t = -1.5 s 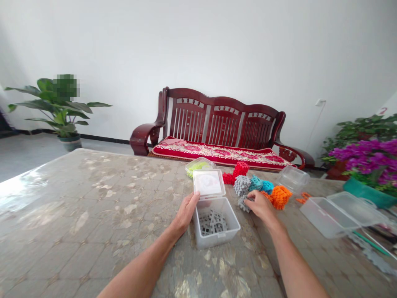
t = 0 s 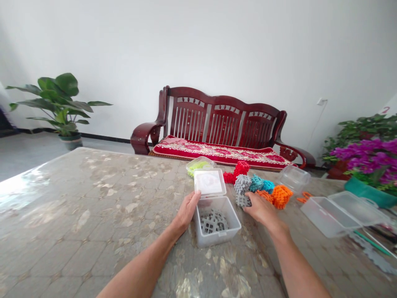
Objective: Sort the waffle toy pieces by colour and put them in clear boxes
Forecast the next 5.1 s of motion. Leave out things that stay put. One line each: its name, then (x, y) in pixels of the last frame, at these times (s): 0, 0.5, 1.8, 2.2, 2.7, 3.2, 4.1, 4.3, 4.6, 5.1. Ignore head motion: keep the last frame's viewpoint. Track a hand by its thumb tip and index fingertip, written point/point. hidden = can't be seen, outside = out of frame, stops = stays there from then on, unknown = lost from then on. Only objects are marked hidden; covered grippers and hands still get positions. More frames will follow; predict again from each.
grey waffle piece: (243, 200) (238, 201) (237, 203) (223, 205) (218, 217) hidden hidden hidden hidden hidden
grey waffle piece: hidden hidden hidden hidden (245, 205) (244, 202) (245, 201) (248, 204) (247, 202) (229, 199)
right hand: (248, 207)/(245, 197) (245, 208)/(243, 195) (236, 206)/(232, 195) (227, 214)/(220, 194) (245, 203)/(239, 196) (248, 207)/(242, 197) (242, 201)/(237, 191) (251, 212)/(246, 197) (250, 209)/(245, 198) (235, 207)/(226, 191)

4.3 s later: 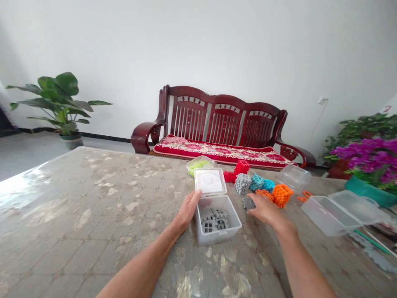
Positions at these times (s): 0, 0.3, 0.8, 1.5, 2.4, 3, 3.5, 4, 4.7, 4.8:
grey waffle piece: (248, 203) (248, 201) (230, 198) (219, 216) hidden hidden hidden hidden hidden hidden
grey waffle piece: hidden hidden (245, 202) (245, 202) (234, 194) (217, 212) hidden hidden hidden hidden
left hand: (203, 189)/(211, 195) (203, 189)/(211, 195) (202, 189)/(211, 194) (203, 189)/(211, 193) (203, 189)/(211, 194) (199, 188)/(207, 192) (195, 185)/(206, 193) (193, 184)/(204, 190) (197, 183)/(204, 191) (197, 183)/(204, 191)
right hand: (251, 211)/(246, 196) (251, 208)/(246, 198) (235, 206)/(227, 190) (251, 207)/(244, 193) (237, 203)/(232, 188) (240, 201)/(232, 199) (229, 204)/(225, 202) stops

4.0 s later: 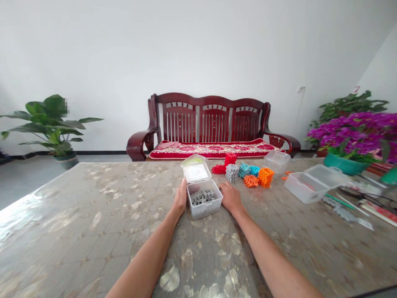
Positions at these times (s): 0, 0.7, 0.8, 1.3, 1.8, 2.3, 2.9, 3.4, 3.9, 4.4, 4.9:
grey waffle piece cluster: (232, 172) (232, 172) (232, 172) (232, 172) (232, 172) (231, 172) (231, 172) (225, 170) (211, 195) stops
left hand: (186, 178)/(197, 182) (189, 175)/(197, 183) (189, 176)/(197, 182) (193, 176)/(200, 182) stops
right hand: (222, 190)/(219, 190) (223, 190)/(219, 190) (223, 190)/(219, 189) (222, 190)/(218, 190) (219, 192)/(217, 195) (233, 167)/(238, 161) (231, 169)/(236, 163) (228, 170)/(227, 165) (218, 192)/(215, 190) (215, 196)/(210, 198) (226, 176)/(222, 174)

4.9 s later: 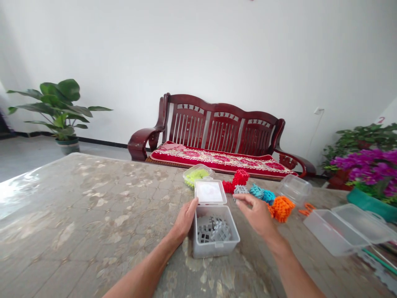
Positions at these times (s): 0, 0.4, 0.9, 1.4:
small grey waffle piece cluster: (241, 192) (241, 194) (241, 194) (218, 205)
right hand: (238, 201)/(232, 197) (239, 191)/(246, 184) (241, 193)/(244, 188) (226, 215)/(223, 201)

